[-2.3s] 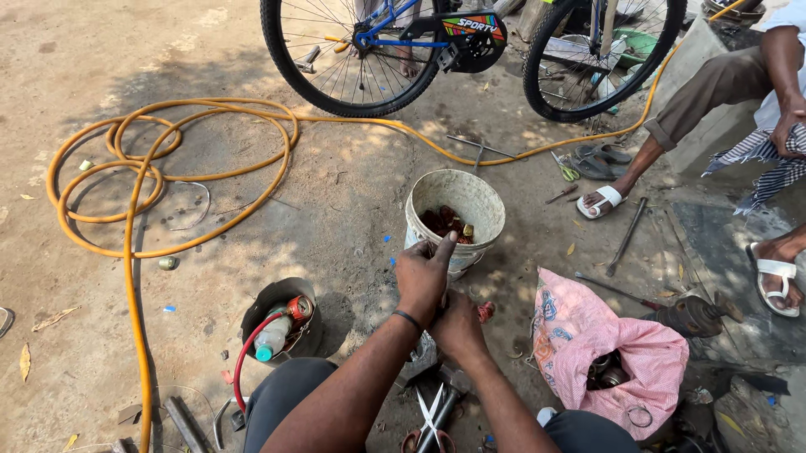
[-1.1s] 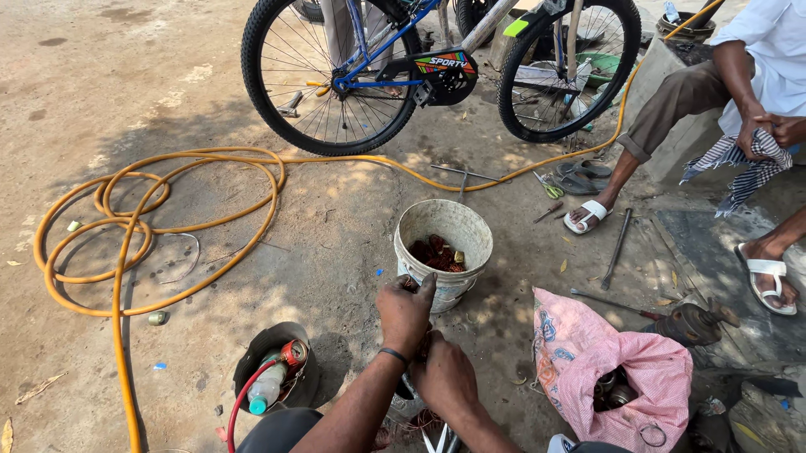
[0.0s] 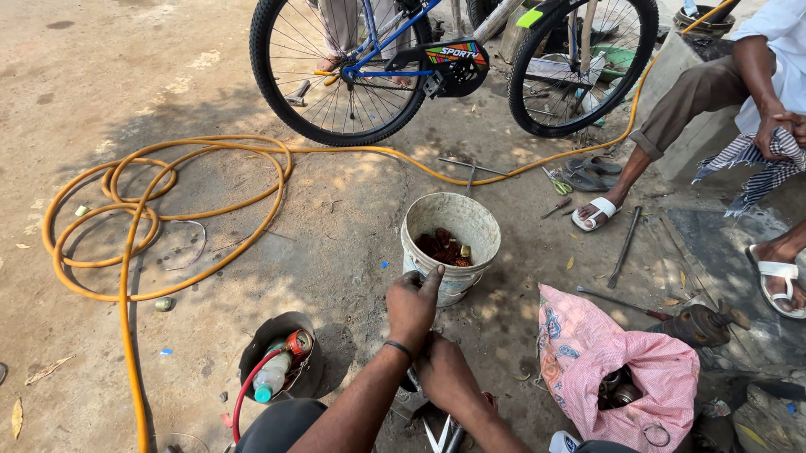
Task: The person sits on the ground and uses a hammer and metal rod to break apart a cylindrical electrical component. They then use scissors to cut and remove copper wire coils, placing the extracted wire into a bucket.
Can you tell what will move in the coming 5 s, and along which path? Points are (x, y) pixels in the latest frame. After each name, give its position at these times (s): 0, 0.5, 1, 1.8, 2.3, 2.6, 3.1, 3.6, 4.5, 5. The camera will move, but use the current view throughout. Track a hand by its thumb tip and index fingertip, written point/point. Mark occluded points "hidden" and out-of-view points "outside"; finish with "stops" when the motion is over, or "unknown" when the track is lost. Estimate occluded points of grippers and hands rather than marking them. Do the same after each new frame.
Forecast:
copper wire bundle: hidden (435, 343) (434, 337) (432, 330) (403, 272) (412, 271) (437, 285) (463, 300) (481, 370) (428, 300)
left hand: (442, 266)/(429, 284) (450, 268)/(451, 284) (438, 280)/(425, 276) (423, 257)/(431, 271) (408, 250)/(410, 269) (427, 257)/(423, 273) (443, 362)/(465, 308) (454, 277)/(455, 282) (479, 305)/(457, 320) (419, 245)/(414, 260)
right hand: (415, 345)/(418, 343) (423, 350)/(420, 366) (417, 355)/(426, 352) (422, 338)/(418, 343) (418, 348)/(432, 330) (419, 345)/(431, 329) (457, 359)/(461, 354) (460, 314)/(451, 315) (473, 311)/(469, 323) (459, 320)/(455, 308)

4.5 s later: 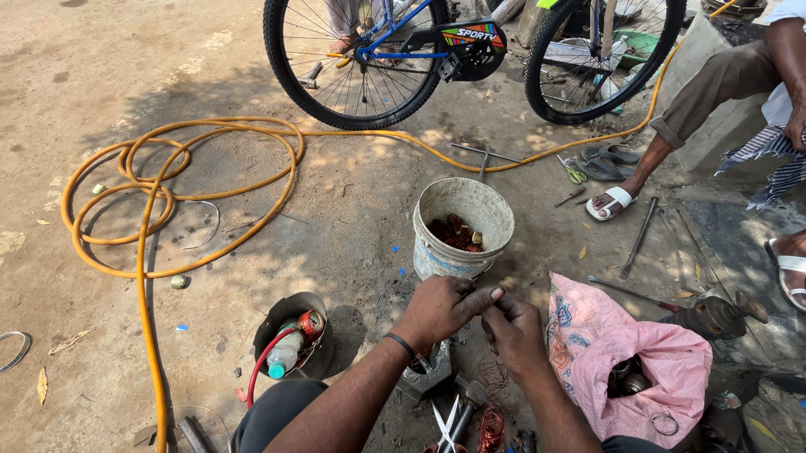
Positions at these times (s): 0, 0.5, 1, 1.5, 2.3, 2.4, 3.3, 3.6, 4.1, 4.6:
copper wire bundle: (491, 359) (440, 287) (407, 256) (488, 321) (466, 303) (441, 313) (503, 342) (503, 359) (437, 350) (517, 349)
left hand: (493, 293)/(469, 308) (435, 230)/(428, 246) (377, 205)/(380, 229) (495, 260)/(481, 284) (453, 232)/(454, 254) (423, 221)/(419, 242) (499, 270)/(496, 293) (470, 262)/(452, 271) (463, 236)/(448, 257) (505, 276)/(495, 293)
right hand: (485, 299)/(481, 311) (471, 307)/(467, 295) (393, 366)/(395, 345) (459, 318)/(463, 302) (410, 373)/(416, 355) (402, 390)/(412, 368) (463, 359)/(464, 354) (522, 399)/(532, 385) (412, 413)/(418, 404) (463, 354)/(466, 339)

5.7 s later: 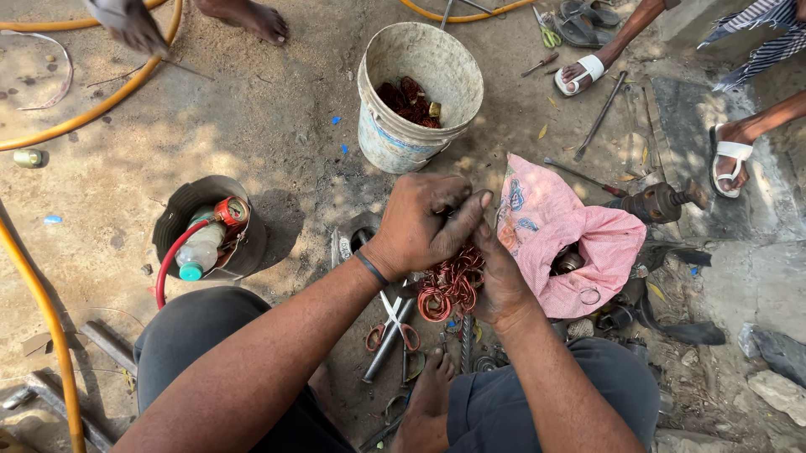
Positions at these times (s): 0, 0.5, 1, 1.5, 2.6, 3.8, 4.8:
copper wire bundle: (451, 279) (488, 198) (452, 205) (425, 241) (476, 266) (466, 254) (442, 209)
left hand: (483, 204)/(455, 211) (501, 234)/(471, 157) (465, 206)/(457, 154) (463, 183)/(437, 201) (479, 229)/(470, 238) (467, 204)/(483, 233) (446, 160)/(447, 160)
right hand: (482, 226)/(447, 216) (522, 185)/(499, 172) (471, 211)/(455, 197) (441, 230)/(427, 220) (501, 205)/(489, 211) (490, 193)/(482, 222) (549, 199)/(485, 157)

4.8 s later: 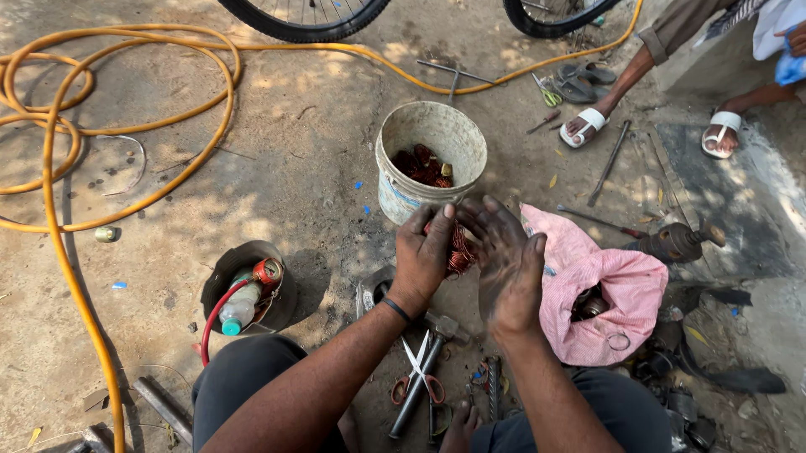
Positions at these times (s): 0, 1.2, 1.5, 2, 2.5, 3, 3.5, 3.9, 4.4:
copper wire bundle: (456, 249) (463, 259) (458, 277) (452, 270) (447, 264) (460, 252) (533, 265) (420, 158) hidden
large hexagonal metal nut: (375, 294) (375, 294) (375, 294) (375, 294) (375, 294) (375, 294) (375, 294) (375, 294) (387, 277)
left hand: (452, 206)/(455, 205) (438, 211)/(456, 209) (444, 213)/(470, 228) (419, 226)/(449, 234) (428, 224)/(459, 236) (435, 206)/(466, 237) (416, 197)/(423, 215) (413, 259)/(401, 248) (376, 312)/(379, 304)
right hand: (547, 236)/(488, 201) (507, 225)/(476, 217) (463, 235)/(452, 218) (437, 226)/(444, 253) (465, 217)/(451, 228) (493, 233)/(467, 222) (549, 273)/(532, 225) (515, 200)/(509, 203) (418, 357)/(426, 339)

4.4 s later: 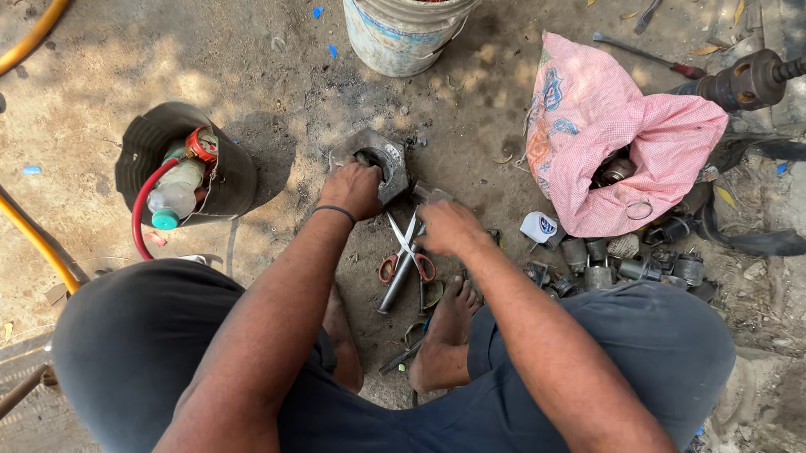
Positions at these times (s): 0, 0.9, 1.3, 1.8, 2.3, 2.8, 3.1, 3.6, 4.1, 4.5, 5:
large hexagonal metal nut: (374, 165) (365, 154) (345, 111) (336, 96) (330, 89) stops
left hand: (366, 195)/(369, 184) (366, 219)/(362, 184) (377, 160)/(349, 132) (297, 90)/(300, 98) (314, 147)/(306, 150) (357, 166)/(349, 154) (357, 172)/(353, 159) (351, 171)/(346, 165) (370, 178)/(374, 173) (389, 179)/(386, 180) (392, 167)/(393, 173)
right hand: (418, 244)/(426, 222) (385, 180)/(391, 215) (376, 120)/(376, 143) (391, 161)/(394, 160) (390, 172)/(394, 168) (397, 102)/(396, 92) outside (417, 111)/(424, 100) (401, 193)/(401, 179) (397, 178)/(397, 171) (404, 172)/(404, 168)

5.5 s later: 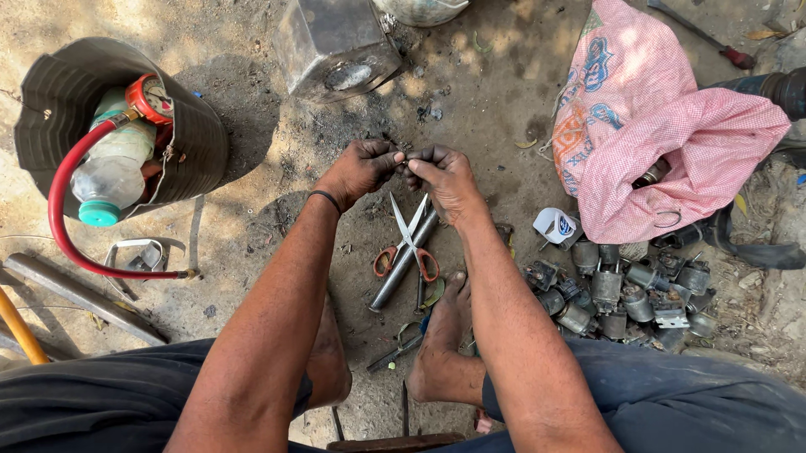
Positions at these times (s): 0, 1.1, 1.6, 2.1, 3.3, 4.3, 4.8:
left hand: (403, 153)/(401, 164) (364, 127)/(355, 129) (346, 154)/(345, 143) (346, 159)/(342, 140) (395, 149)/(391, 148) (331, 146)/(341, 137) (322, 154)/(322, 150)
right hand: (414, 161)/(413, 157) (420, 139)/(419, 140) (398, 151)/(403, 146) (404, 164)/(407, 159) (423, 166)/(423, 166) (699, 159)/(716, 154) (443, 145)/(459, 122)

